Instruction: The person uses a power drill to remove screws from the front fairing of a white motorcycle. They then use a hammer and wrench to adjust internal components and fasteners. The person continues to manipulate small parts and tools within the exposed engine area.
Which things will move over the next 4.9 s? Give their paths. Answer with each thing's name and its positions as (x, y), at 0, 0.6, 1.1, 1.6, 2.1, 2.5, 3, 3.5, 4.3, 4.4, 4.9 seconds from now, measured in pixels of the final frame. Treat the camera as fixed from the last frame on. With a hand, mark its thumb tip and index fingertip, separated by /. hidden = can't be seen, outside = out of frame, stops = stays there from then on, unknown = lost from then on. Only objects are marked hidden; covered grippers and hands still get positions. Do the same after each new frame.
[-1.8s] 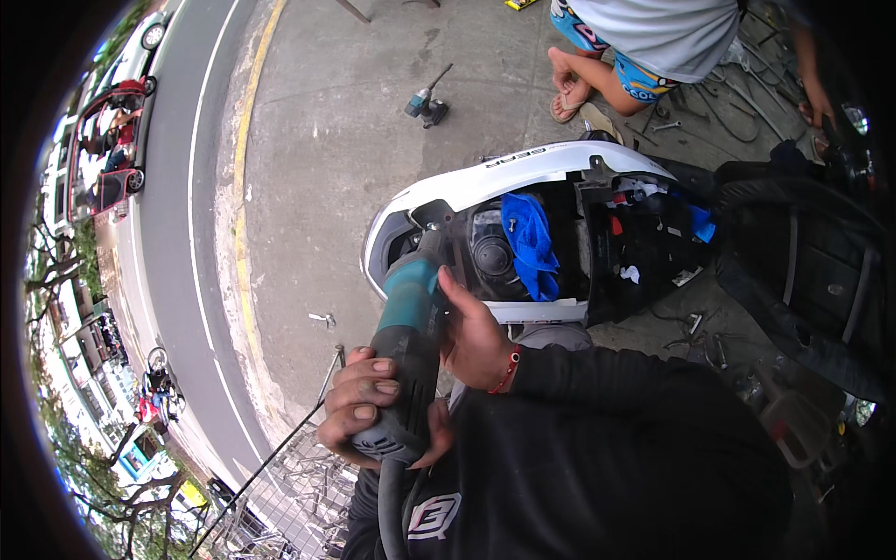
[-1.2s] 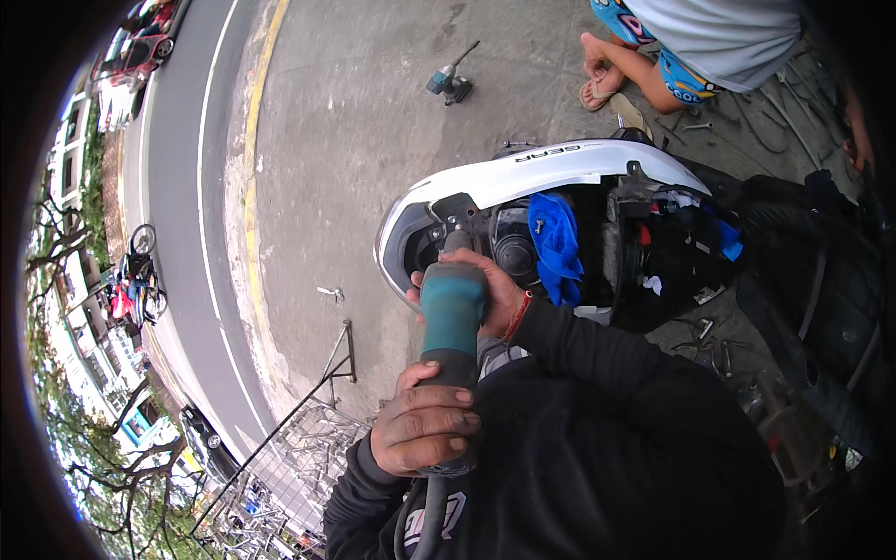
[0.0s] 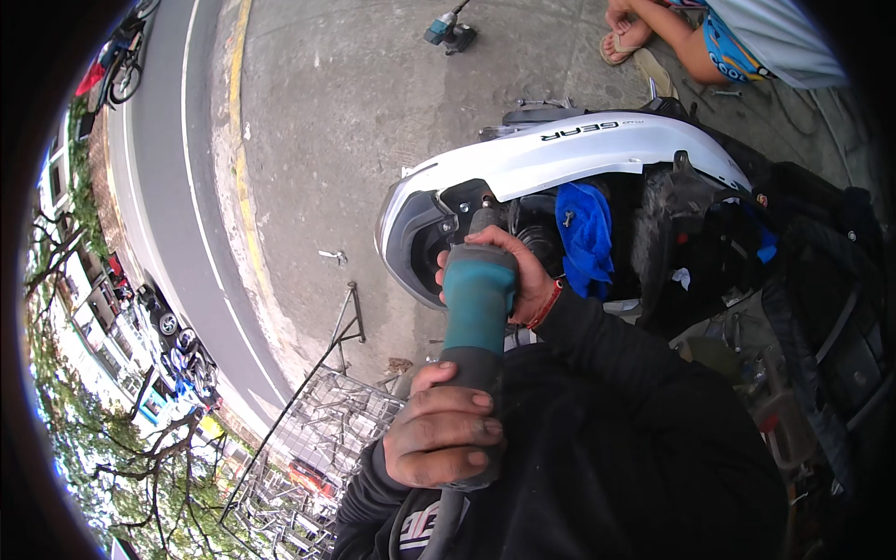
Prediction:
left hand: (485, 457)/(476, 457) (499, 449)/(472, 455) (508, 445)/(462, 452) (510, 442)/(473, 449) (516, 432)/(451, 453) (507, 448)/(447, 468) (513, 437)/(448, 458) (502, 425)/(424, 453) (519, 436)/(444, 459) (516, 433)/(440, 460) (518, 454)/(477, 463)

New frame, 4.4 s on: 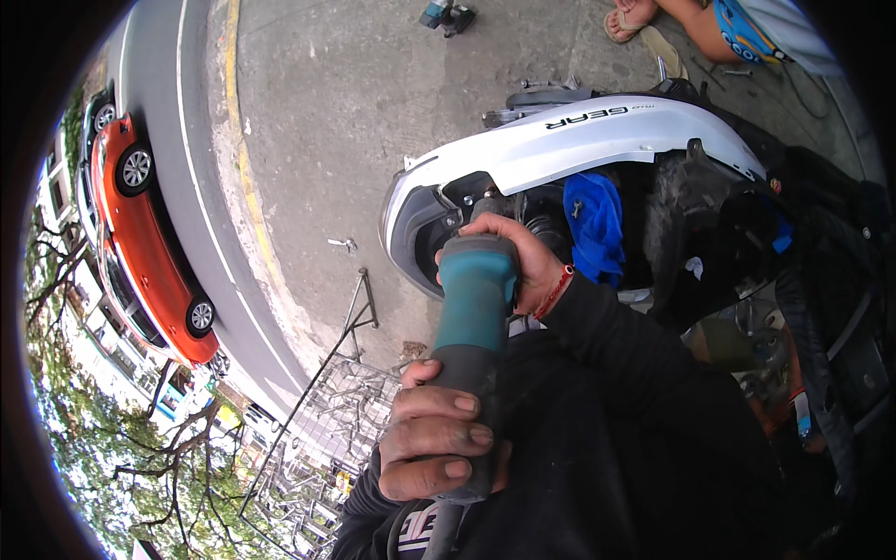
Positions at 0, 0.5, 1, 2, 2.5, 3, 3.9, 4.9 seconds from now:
teal and black die grinder: (473, 312) (483, 316) (495, 344) (472, 320) (472, 314) (469, 313) (477, 308) (476, 299)
left hand: (521, 441)/(444, 474) (521, 464)/(480, 475) (486, 519)/(468, 526) (469, 462)/(458, 473) (468, 459)/(456, 471) (459, 458)/(450, 467) (478, 452)/(470, 461) (473, 448)/(465, 456)
right hand: (470, 227)/(441, 255) (476, 226)/(447, 255) (497, 243)/(459, 271) (473, 231)/(441, 258) (474, 226)/(442, 254) (471, 227)/(440, 255) (477, 223)/(445, 251) (478, 217)/(444, 245)

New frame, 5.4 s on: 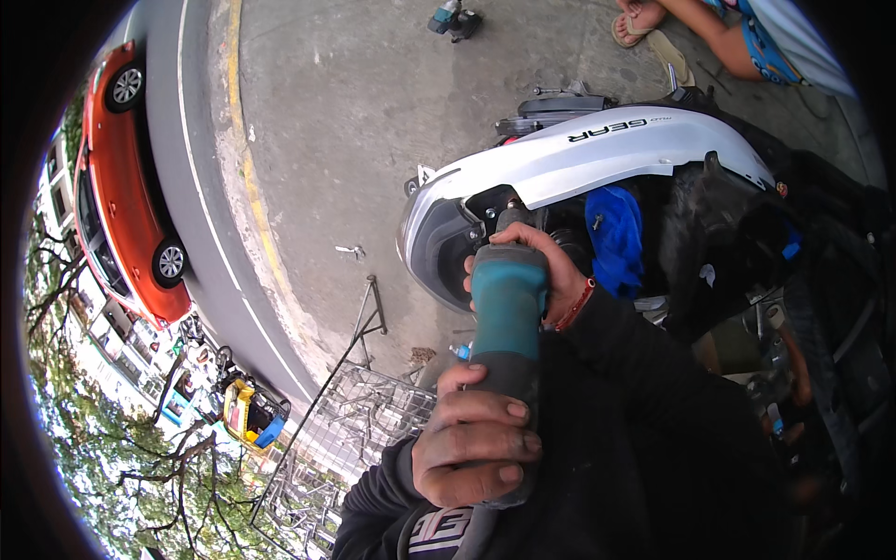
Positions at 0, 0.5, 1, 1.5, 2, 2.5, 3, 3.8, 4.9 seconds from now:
left hand: (514, 467)/(507, 474) (511, 464)/(502, 474) (515, 471)/(503, 480) (519, 473)/(507, 483) (526, 471)/(515, 481) (525, 469)/(518, 479) (527, 465)/(519, 477) (520, 468)/(508, 481) (538, 473)/(528, 486)

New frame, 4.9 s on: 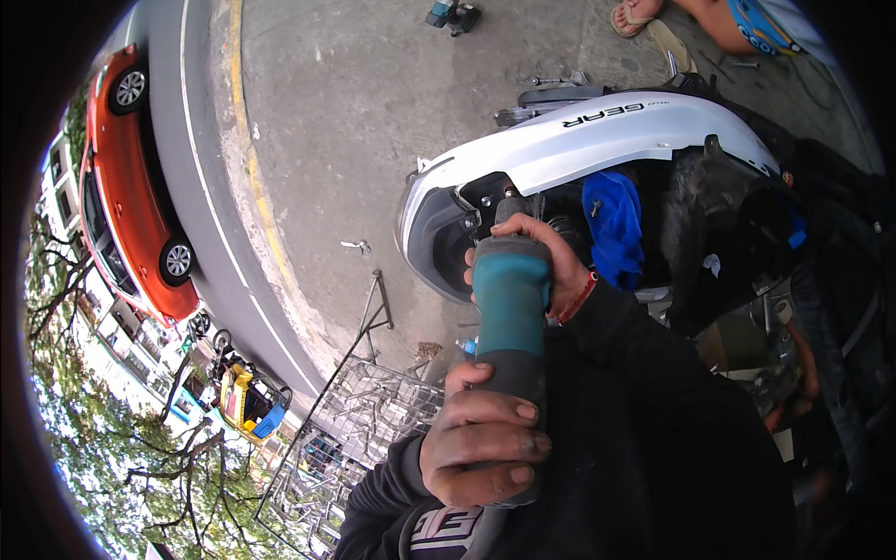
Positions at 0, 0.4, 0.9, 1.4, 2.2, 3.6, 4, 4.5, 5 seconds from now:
teal and black die grinder: (511, 315) (508, 313) (506, 314) (502, 318) (407, 385) (417, 335) (419, 328) (456, 329) (438, 329)
left hand: (526, 467)/(515, 479) (521, 463)/(512, 473) (519, 464)/(508, 475) (504, 463)/(496, 477) (449, 423)/(395, 386) (431, 346)/(437, 337) (432, 335)/(435, 326) (468, 336)/(469, 333) (453, 335)/(450, 332)
right hand: (502, 224)/(470, 255) (496, 224)/(466, 253) (495, 225)/(466, 254) (495, 226)/(465, 255) (380, 364)/(395, 359) (586, 179)/(596, 159) (598, 161)/(610, 140) (609, 150)/(613, 127) (591, 154)/(608, 138)

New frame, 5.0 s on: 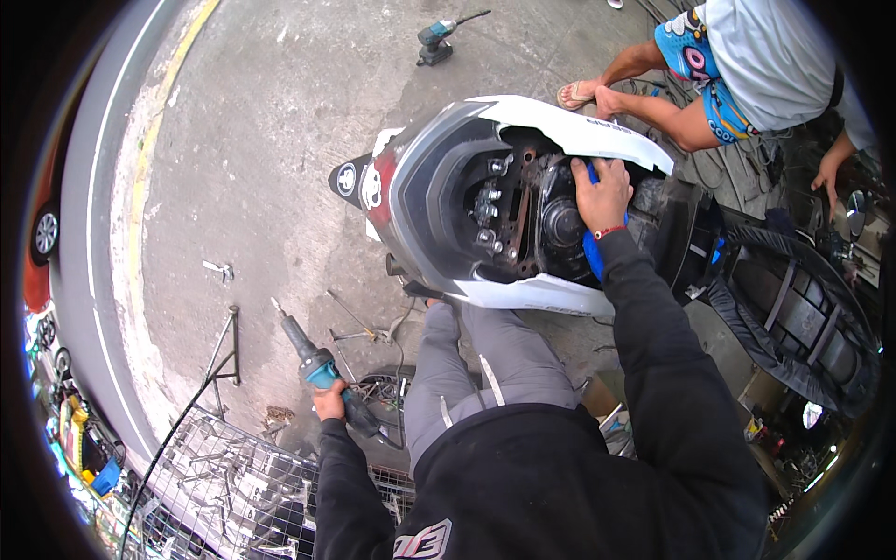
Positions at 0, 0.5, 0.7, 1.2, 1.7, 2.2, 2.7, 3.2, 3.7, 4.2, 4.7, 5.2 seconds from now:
teal and black die grinder: (321, 372) (246, 265) (271, 244) (279, 266) (291, 298) (340, 366) (366, 370) (370, 372) (381, 375) (382, 374) (384, 373) (391, 372)
small silver bolt: hidden hidden hidden hidden (715, 98) (756, 159) (773, 181) (533, 155) stops
left hand: (340, 381)/(335, 378) (270, 281)/(256, 271) (289, 260)/(280, 251) (288, 285)/(282, 273) (305, 317)/(299, 308) (360, 382)/(351, 372) (384, 388)/(378, 382) (386, 392)/(379, 384) (397, 393)/(389, 386) (400, 392)/(393, 383) (402, 390)/(397, 385) (409, 388)/(400, 381)
right hand: (575, 164)/(589, 155) (547, 176)/(560, 158) (552, 190)/(569, 171) (567, 203)/(582, 187) (702, 155)/(728, 149) (756, 165)/(774, 163) (773, 194)/(778, 184) (541, 164)/(541, 154) stops

